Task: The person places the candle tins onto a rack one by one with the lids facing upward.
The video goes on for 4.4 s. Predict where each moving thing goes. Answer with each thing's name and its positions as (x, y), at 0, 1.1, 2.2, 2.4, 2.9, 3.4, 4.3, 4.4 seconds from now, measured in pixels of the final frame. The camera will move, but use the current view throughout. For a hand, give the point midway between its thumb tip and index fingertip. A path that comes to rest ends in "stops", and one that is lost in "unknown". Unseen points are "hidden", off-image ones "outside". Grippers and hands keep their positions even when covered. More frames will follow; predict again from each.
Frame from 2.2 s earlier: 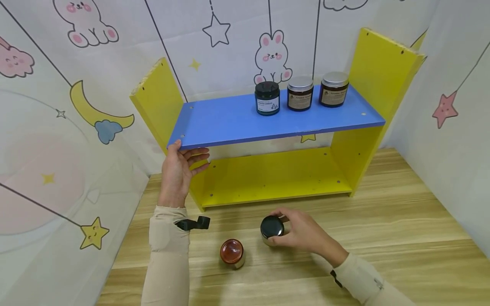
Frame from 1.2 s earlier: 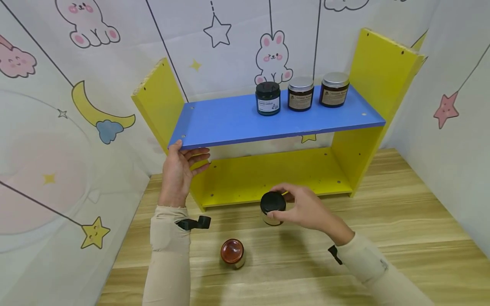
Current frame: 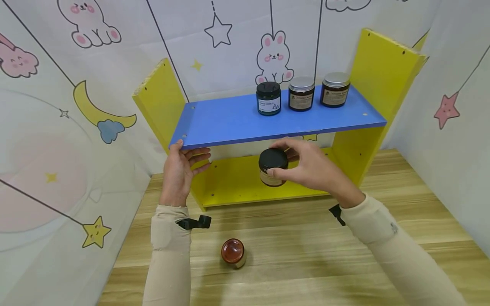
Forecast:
amber candle jar with black lid: (273, 167) (266, 137) (256, 125) (252, 124) (247, 121) (243, 118) (236, 112) (236, 111)
right hand: (265, 160) (257, 129) (246, 117) (242, 116) (237, 114) (232, 110) (225, 103) (225, 102)

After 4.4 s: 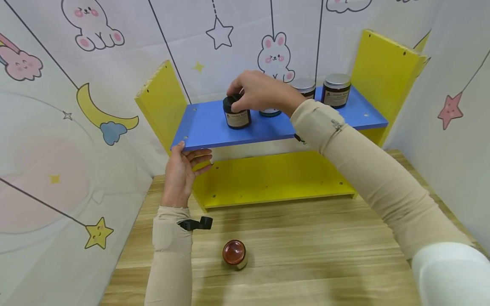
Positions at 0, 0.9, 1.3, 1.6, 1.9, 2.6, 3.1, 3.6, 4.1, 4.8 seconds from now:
right hand: (226, 103) (227, 100) (226, 100) (225, 96) (232, 98) (243, 128) (244, 167) (248, 193) (252, 205) (247, 224)

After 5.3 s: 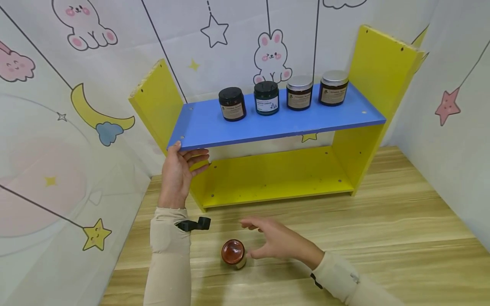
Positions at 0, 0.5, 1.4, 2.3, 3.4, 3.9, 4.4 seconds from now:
amber candle jar with black lid: (234, 254) (234, 254) (234, 254) (234, 252) (239, 249) (245, 249) (249, 248)
right hand: (239, 235) (236, 240) (229, 249) (224, 251) (230, 251) (238, 245) (241, 244)

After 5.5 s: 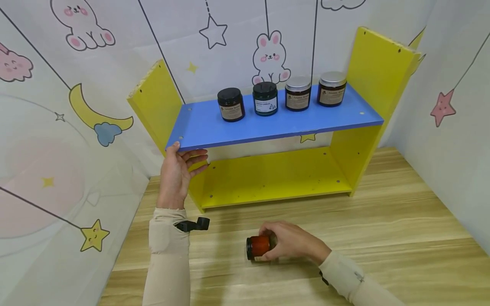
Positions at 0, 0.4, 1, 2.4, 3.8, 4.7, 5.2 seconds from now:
right hand: (256, 246) (252, 245) (246, 241) (245, 243) (250, 235) stops

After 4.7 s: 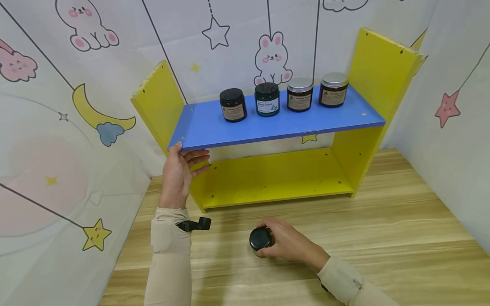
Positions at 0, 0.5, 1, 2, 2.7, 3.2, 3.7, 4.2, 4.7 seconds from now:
amber candle jar with black lid: (262, 240) (263, 239) (265, 237) (264, 207) (257, 183) (249, 166) (239, 148) (227, 135) (217, 129)
right hand: (252, 237) (253, 236) (256, 232) (255, 203) (248, 177) (240, 159) (230, 141) (219, 129) (207, 124)

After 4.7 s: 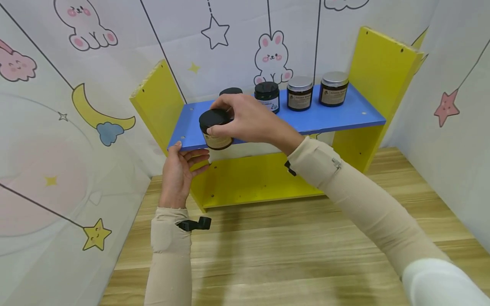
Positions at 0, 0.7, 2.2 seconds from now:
amber candle jar with black lid: (217, 129) (201, 125) (195, 115)
right hand: (207, 123) (190, 117) (188, 111)

